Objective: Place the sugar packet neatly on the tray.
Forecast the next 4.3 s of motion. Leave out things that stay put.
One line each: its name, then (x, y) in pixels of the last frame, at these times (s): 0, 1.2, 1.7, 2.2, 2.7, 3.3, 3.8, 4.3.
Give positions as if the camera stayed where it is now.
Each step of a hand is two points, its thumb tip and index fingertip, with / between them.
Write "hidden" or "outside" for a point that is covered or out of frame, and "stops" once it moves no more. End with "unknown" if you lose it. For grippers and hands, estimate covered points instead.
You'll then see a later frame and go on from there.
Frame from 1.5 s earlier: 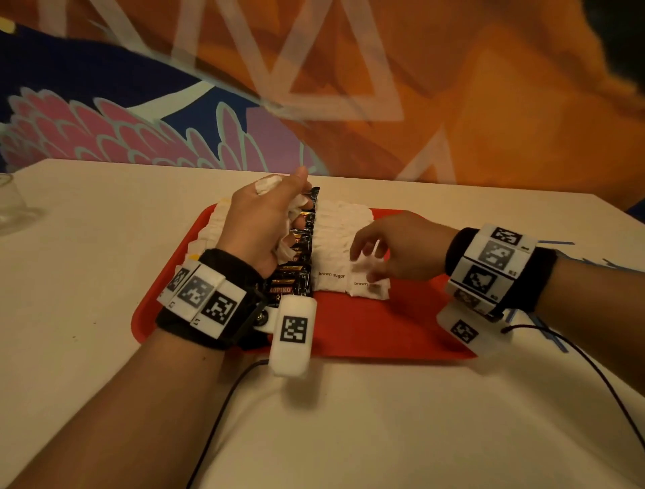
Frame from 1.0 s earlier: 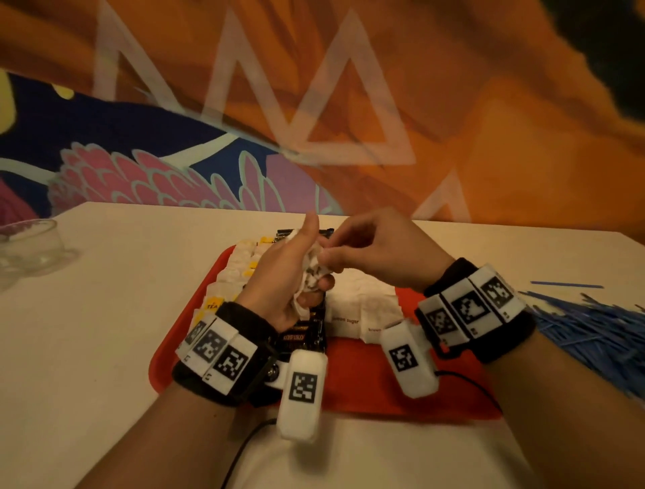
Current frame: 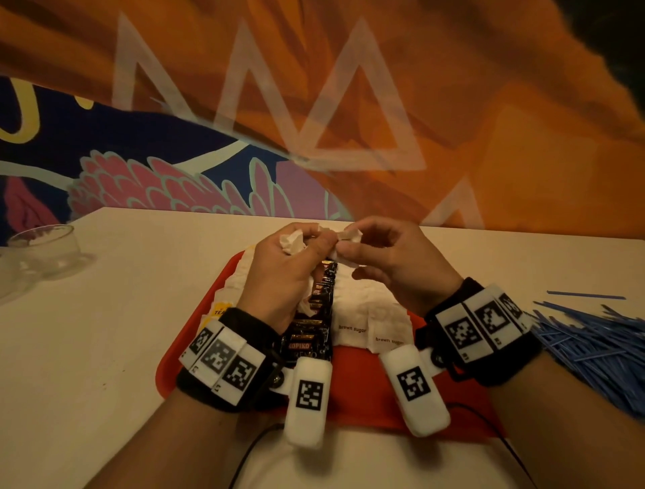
bunch of white sugar packets: (293, 243) (291, 243) (295, 244) (304, 248) (311, 249) (300, 244) (306, 264) (317, 298)
white brown-sugar packet: (347, 240) (349, 228) (347, 233) (358, 248) (364, 269) (352, 338) stops
left hand: (329, 234)/(330, 237) (325, 237)/(333, 213) (333, 242)/(336, 203) (338, 256)/(346, 220) (337, 265)/(351, 230) (325, 261)/(333, 227) (319, 231)/(328, 238) (316, 218)/(356, 280)
right hand: (336, 249)/(340, 241) (348, 239)/(346, 203) (348, 243)/(345, 208) (364, 251)/(369, 251) (366, 265)/(371, 265) (347, 331)/(358, 325) (340, 282)/(361, 278) (319, 267)/(313, 247)

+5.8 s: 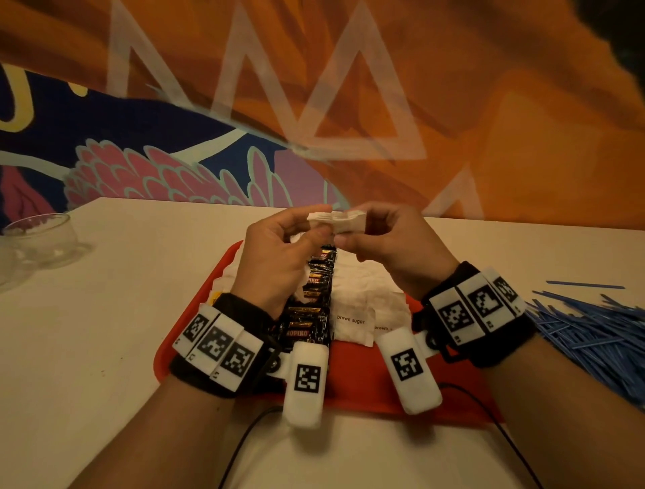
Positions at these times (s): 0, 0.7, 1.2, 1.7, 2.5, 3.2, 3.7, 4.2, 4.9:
bunch of white sugar packets: (301, 282) hidden hidden (301, 281) (305, 263) (294, 264) hidden hidden hidden
white brown-sugar packet: (337, 221) (333, 234) (379, 318) (391, 333) stops
white brown-sugar packet: hidden hidden hidden hidden hidden (311, 247) (335, 214) (335, 229) (342, 257)
left hand: (326, 226)/(332, 208) (316, 208)/(323, 206) (323, 214)/(330, 221) (319, 211)/(324, 217) (293, 200)/(325, 225) (278, 206)/(300, 223) (324, 221)/(328, 227) (323, 216)/(332, 217) (331, 218)/(332, 220)
right hand: (333, 240)/(337, 225) (334, 233)/(341, 226) (383, 313)/(386, 309) (395, 327)/(409, 312) (361, 302)/(362, 287) (319, 240)/(329, 242) (352, 216)/(360, 215) (339, 230)/(349, 219) (345, 249)/(351, 247)

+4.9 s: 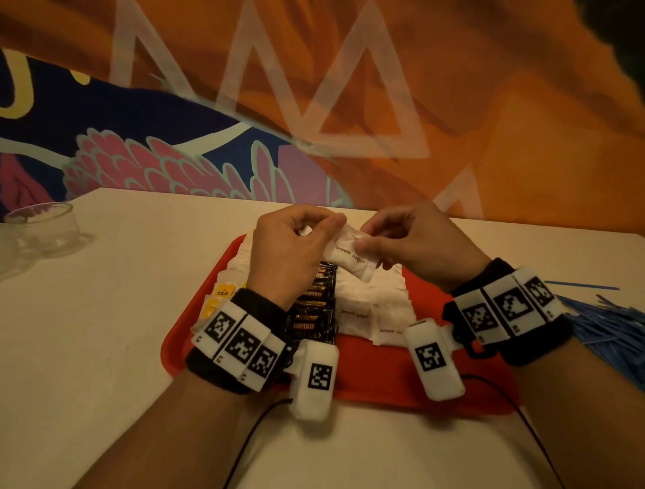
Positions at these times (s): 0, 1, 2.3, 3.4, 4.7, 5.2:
white brown-sugar packet: (352, 252) (356, 329) stops
white brown-sugar packet: hidden hidden (337, 254) (351, 229) (391, 318) (392, 337)
left hand: (339, 213)/(342, 216) (322, 205)/(325, 213) (320, 199)/(350, 226) (344, 226)/(346, 215) (330, 214)/(335, 226) (331, 216)/(334, 227)
right hand: (352, 245)/(359, 243) (351, 317)/(365, 300) (342, 235)/(346, 240) (360, 210)/(362, 206) (391, 314)/(393, 312) (390, 336)/(405, 313)

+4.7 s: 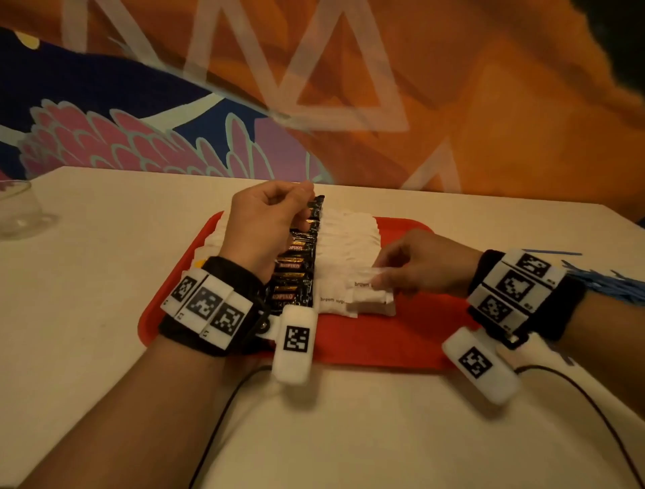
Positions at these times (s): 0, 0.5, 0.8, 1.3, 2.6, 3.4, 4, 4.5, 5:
white brown-sugar packet: (370, 286) (370, 306) stops
white brown-sugar packet: hidden hidden hidden hidden (324, 185) (323, 184) (320, 191) (325, 199) (340, 251)
left hand: (306, 183)/(311, 196) (307, 185)/(310, 196) (305, 180)/(310, 196) (277, 160)/(317, 194) (312, 187)/(318, 188) (323, 180)/(327, 180) (317, 176)/(317, 176) (305, 172)/(318, 188) (275, 153)/(294, 184)
right hand: (369, 282)/(371, 280) (368, 304)/(383, 281) (372, 304)/(363, 301) (335, 244)/(331, 234) (333, 191)/(334, 188) (324, 197)/(322, 184) (333, 179)/(339, 176) (327, 219)/(332, 195) (334, 254)/(341, 251)

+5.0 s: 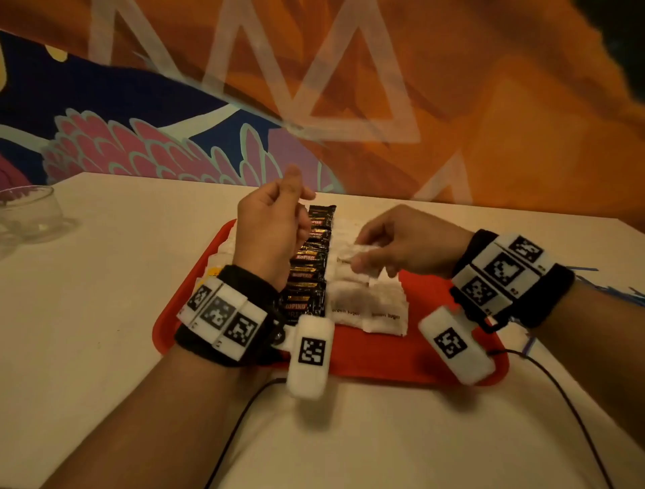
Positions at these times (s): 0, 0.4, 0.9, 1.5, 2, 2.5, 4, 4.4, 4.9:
white brown-sugar packet: (354, 262) (350, 314) (347, 322) stops
white brown-sugar packet: hidden hidden hidden (302, 238) (335, 207) (343, 210) (380, 305) (383, 326) (389, 328)
left hand: (292, 165)/(310, 196) (289, 169)/(305, 192) (291, 171)/(305, 193) (279, 163)/(324, 201) (328, 201)/(336, 189) (335, 205)/(326, 192) (327, 196)/(335, 209) stops
right hand: (348, 265)/(354, 262) (339, 319)/(346, 305) (341, 305)/(335, 303) (317, 239)/(322, 242) (337, 205)/(344, 204) (347, 196)/(351, 194) (379, 296)/(383, 293) (378, 318)/(394, 304) (394, 301)/(387, 293)

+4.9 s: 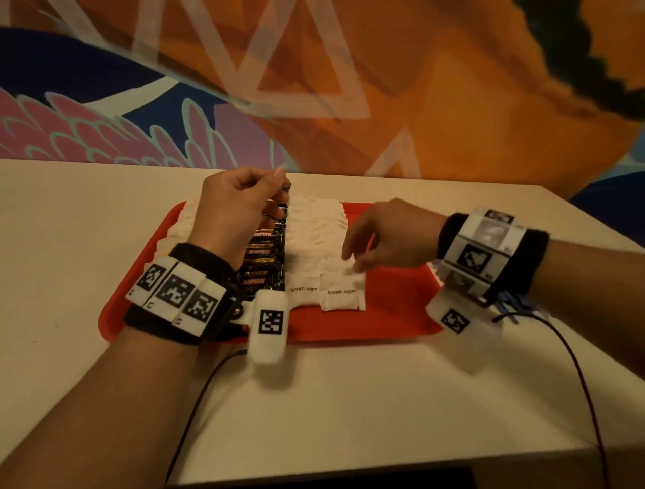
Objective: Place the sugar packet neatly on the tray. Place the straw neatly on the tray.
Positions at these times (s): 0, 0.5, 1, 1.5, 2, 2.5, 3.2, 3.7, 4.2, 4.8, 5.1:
bundle of blue straws: hidden (480, 273) (480, 273) (503, 283) (478, 268) (460, 255) (462, 201) (417, 119) (369, 112) (344, 101) (370, 121)
left hand: (280, 168)/(289, 182) (309, 186)/(319, 199) (467, 211)/(435, 222) (539, 291)/(470, 265) (456, 265)/(444, 256) (464, 257)/(444, 249) (466, 205)/(475, 194) (424, 120)/(426, 106) (383, 119)/(387, 90) (355, 123)/(363, 99) (376, 142)/(364, 155)
right hand: (349, 268)/(342, 261) (491, 259)/(493, 238) (518, 259)/(512, 243) (526, 272)/(522, 270) (529, 255)/(520, 257) (531, 260)/(526, 264) (514, 220)/(502, 223) (421, 190)/(413, 193) (371, 196)/(359, 193) (355, 187)/(336, 164) (434, 72)/(425, 58)

